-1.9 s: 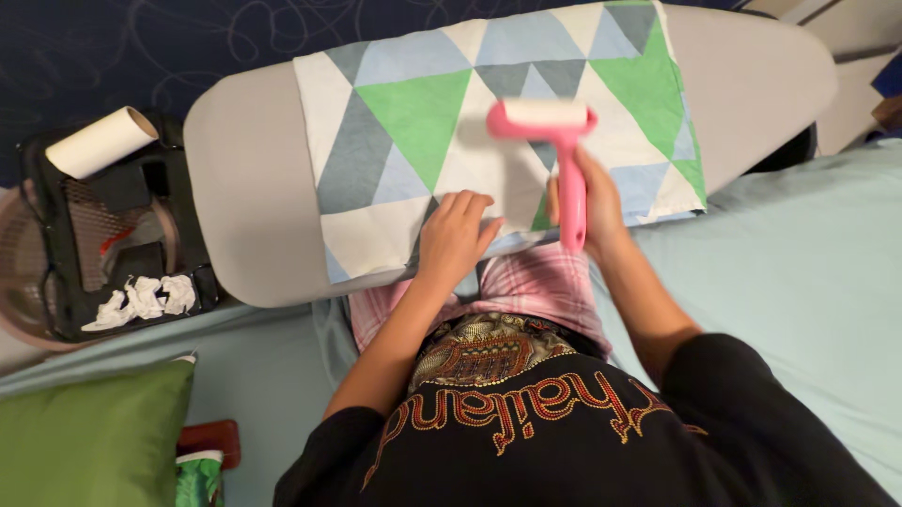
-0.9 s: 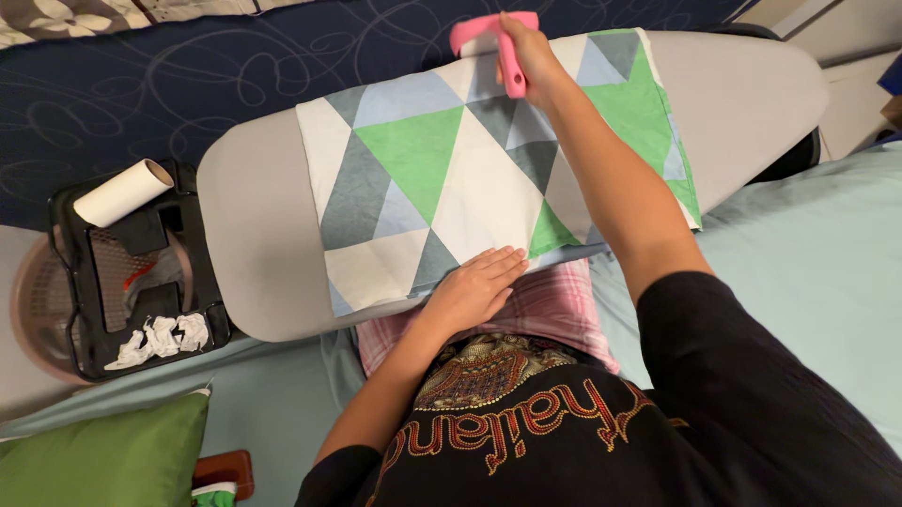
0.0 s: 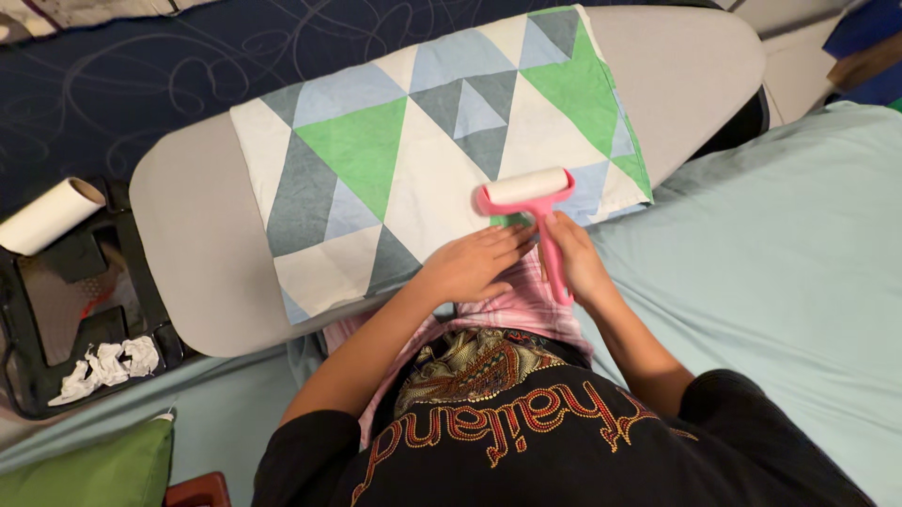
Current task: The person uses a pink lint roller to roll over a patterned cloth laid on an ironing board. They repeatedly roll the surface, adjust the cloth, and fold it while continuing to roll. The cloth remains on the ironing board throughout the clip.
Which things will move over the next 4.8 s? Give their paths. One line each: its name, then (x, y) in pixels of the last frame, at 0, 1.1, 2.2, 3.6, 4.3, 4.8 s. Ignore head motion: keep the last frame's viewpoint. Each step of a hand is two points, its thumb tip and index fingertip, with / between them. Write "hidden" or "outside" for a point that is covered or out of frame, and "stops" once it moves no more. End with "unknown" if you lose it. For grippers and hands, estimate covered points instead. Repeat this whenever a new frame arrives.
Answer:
pink lint roller: (537, 211) (608, 160) outside (575, 3) (629, 187) (561, 54)
left hand: (504, 289)/(528, 241) (555, 264)/(576, 224) (556, 264)/(571, 231) (585, 266)/(583, 237) (572, 247)/(573, 244) (580, 249)/(581, 242)
right hand: (553, 216)/(539, 232) (630, 166)/(596, 179) outside (589, 1)/(570, 21) (649, 216)/(618, 220) (572, 71)/(556, 96)

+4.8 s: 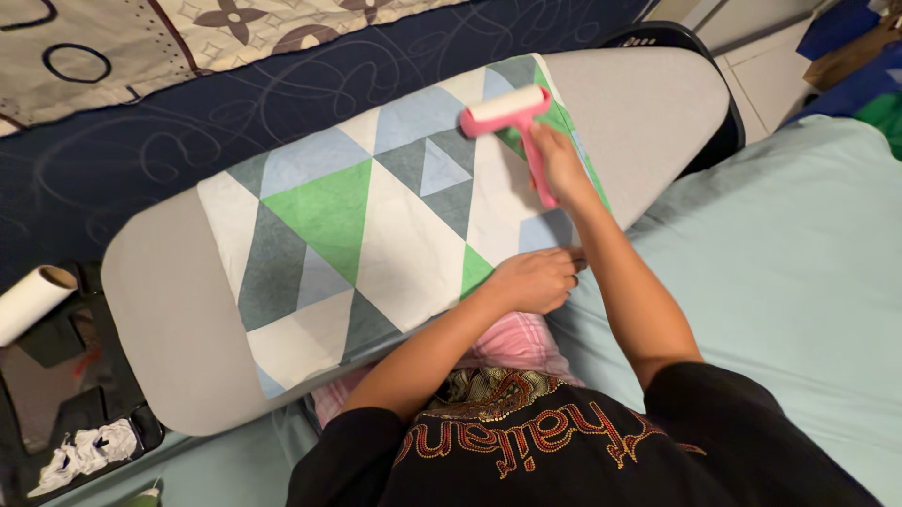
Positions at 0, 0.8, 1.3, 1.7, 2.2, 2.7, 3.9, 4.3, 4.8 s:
pink lint roller: (519, 124) (650, 92) (645, 85) (645, 85) (645, 85) (645, 85) (634, 67) (328, 355) (271, 356)
green, blue and white triangle-patterned cloth: (409, 214) (409, 214) (409, 214) (409, 214) (406, 212) (429, 254) (419, 242) (405, 256) (405, 256)
left hand: (561, 295)/(562, 289) (565, 289)/(572, 283) (491, 279)/(502, 245) (241, 298)/(201, 297) (246, 270)/(244, 295) (301, 400)/(299, 383) (294, 367)/(295, 374) (279, 384)/(278, 388) (281, 384)/(284, 385)
right hand: (536, 125)/(523, 148) (649, 106)/(636, 110) (697, 114)/(703, 110) (563, 133)/(581, 114) (579, 116)/(584, 126) (635, 216)/(627, 212) (626, 74)/(629, 78) (380, 375)/(373, 344) (305, 355)/(313, 354)

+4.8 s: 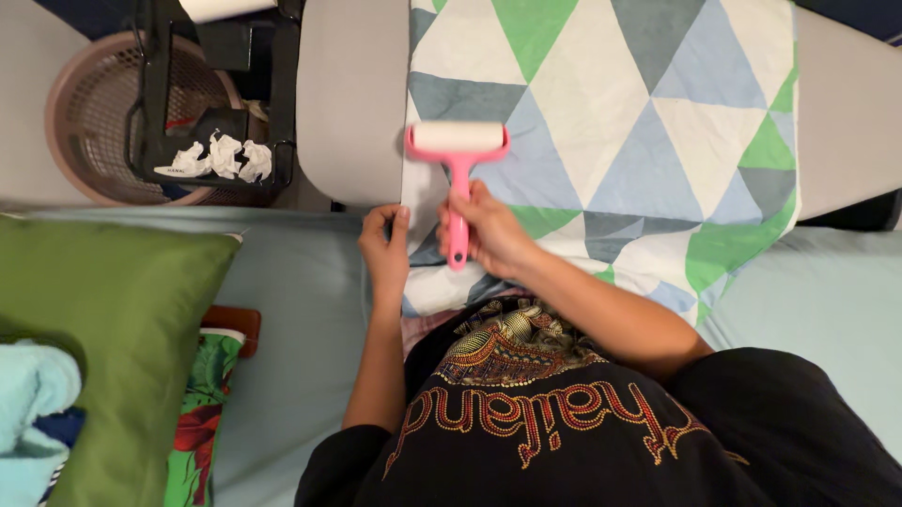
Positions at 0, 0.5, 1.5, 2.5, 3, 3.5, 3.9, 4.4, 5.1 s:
pink lint roller: (459, 165) outside (528, 237) outside (609, 242) (615, 91) outside (701, 195) (671, 88)
left hand: (404, 210)/(402, 214) (410, 221)/(406, 224) (449, 175)/(437, 139) (451, 183)/(438, 147) (515, 170)/(501, 128) (519, 171)/(506, 128) (520, 174)/(506, 132) (528, 172)/(510, 130) (578, 208)/(553, 140)
right hand: (457, 190)/(458, 195) outside/(457, 3) (527, 264)/(515, 267) outside (602, 274)/(585, 269) (621, 104)/(606, 123) outside (687, 238)/(659, 229) (672, 107)/(653, 124)

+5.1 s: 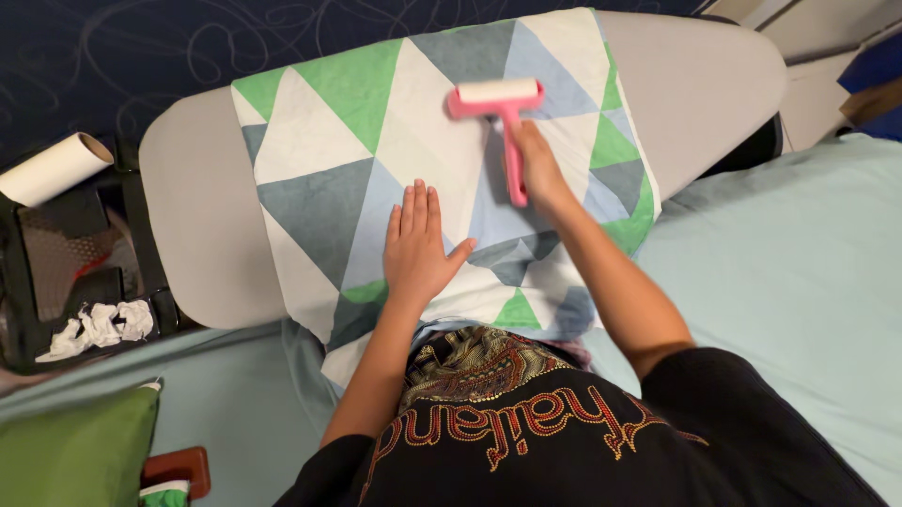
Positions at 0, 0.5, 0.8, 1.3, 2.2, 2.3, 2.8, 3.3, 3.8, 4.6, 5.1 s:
pink lint roller: (506, 115) (532, 3) (604, 181) (570, 174) (643, 99) (639, 166) (626, 214) (585, 6) (617, 124) (590, 147) (646, 195)
left hand: (472, 241)/(427, 189) (476, 238)/(429, 187) (491, 227)/(451, 182) (521, 229)/(481, 180) (520, 234)/(510, 189) (519, 235)/(514, 194) (531, 257)/(552, 223) (530, 266)/(554, 225) (528, 258)/(542, 211) stops
right hand: (520, 127)/(513, 145) outside/(521, 5) (627, 208)/(605, 211) (584, 193)/(574, 211) (662, 131)/(636, 140) (666, 193)/(634, 196) (641, 236)/(653, 202) (605, 0)/outside (634, 146)/(632, 105) (601, 171)/(597, 132) (669, 214)/(657, 176)

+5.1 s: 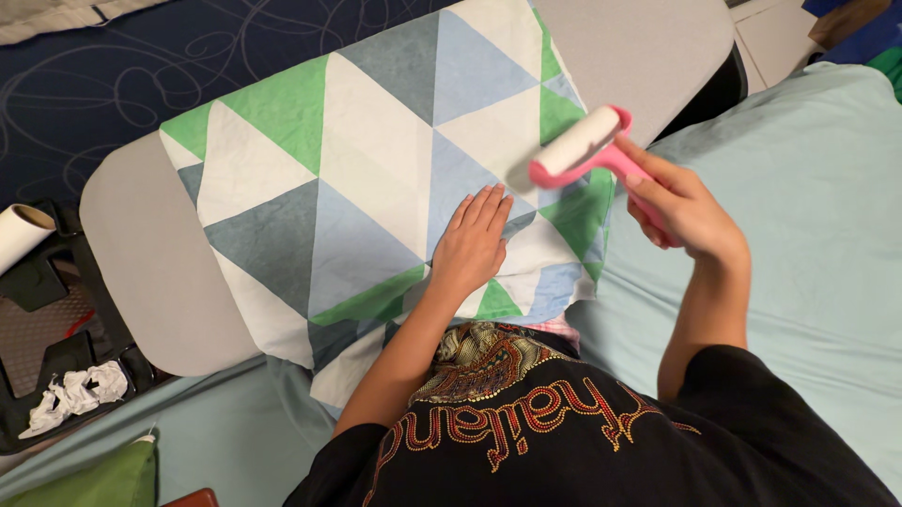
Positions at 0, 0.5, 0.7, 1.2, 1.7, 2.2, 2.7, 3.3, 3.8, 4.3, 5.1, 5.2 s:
pink lint roller: (602, 159) (532, 111) (491, 37) outside (649, 15) (649, 15) (649, 15) (649, 15) (579, 52) (290, 352) (217, 105) (214, 92)
green, blue and white triangle-patterned cloth: (390, 186) (390, 186) (390, 186) (390, 186) (390, 186) (398, 183) (413, 188) (423, 189) (402, 191) stops
left hand: (502, 242)/(507, 196) (502, 240)/(507, 193) (501, 239)/(509, 193) (520, 237)/(503, 190) (240, 197)/(185, 189) (231, 211)/(227, 220) (291, 326)/(285, 316) (288, 322)/(298, 327) (285, 324)/(294, 326) (279, 333)/(283, 323) (294, 333)/(300, 334) (292, 331)/(300, 334)
right hand: (630, 176)/(615, 139) (551, 123)/(543, 89) (510, 48)/(504, 15) (629, 6)/outside (664, 62)/(682, 37) (571, 81)/(586, 86) (628, 196)/(624, 200) (693, 46)/(709, 34) (602, 51)/(574, 77) (308, 394)/(299, 366) (214, 103)/(215, 116) (199, 67)/(198, 88)

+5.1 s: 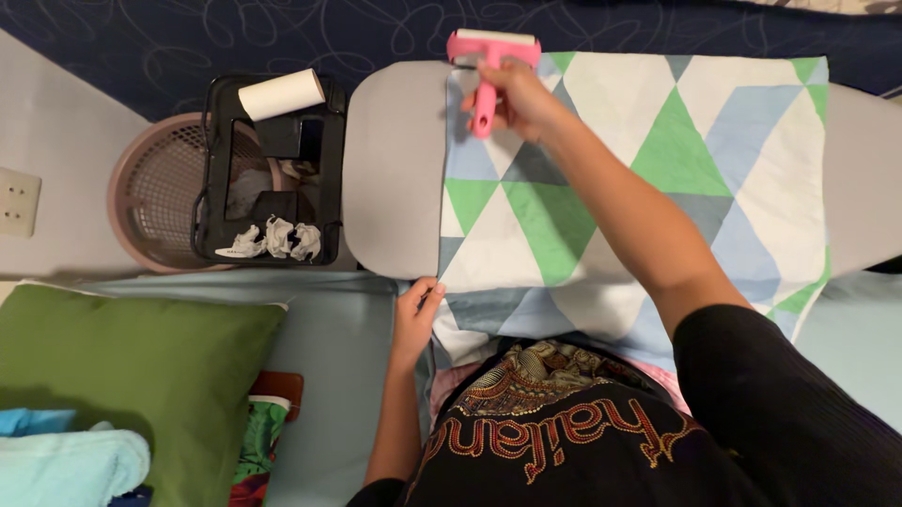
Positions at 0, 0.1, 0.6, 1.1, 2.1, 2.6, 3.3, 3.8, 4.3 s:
pink lint roller: (492, 63) (492, 51) (538, 272) (539, 248) (619, 252) (608, 250) (693, 26) (637, 315) (655, 144)
left hand: (442, 287)/(442, 291) (440, 285)/(441, 291) (459, 286)/(424, 262) (468, 248)/(448, 213) (481, 246)/(457, 206) (506, 210)/(484, 172) (507, 214)/(487, 175) (529, 221)/(508, 178) (541, 222)/(523, 182)
right hand: (483, 60)/(470, 71) (487, 25)/(468, 41) (540, 321)/(521, 286) (529, 276)/(526, 275) (615, 296)/(602, 290) (613, 274)/(602, 286) (710, 45)/(675, 103) (644, 346)/(623, 346) (658, 156)/(645, 176)

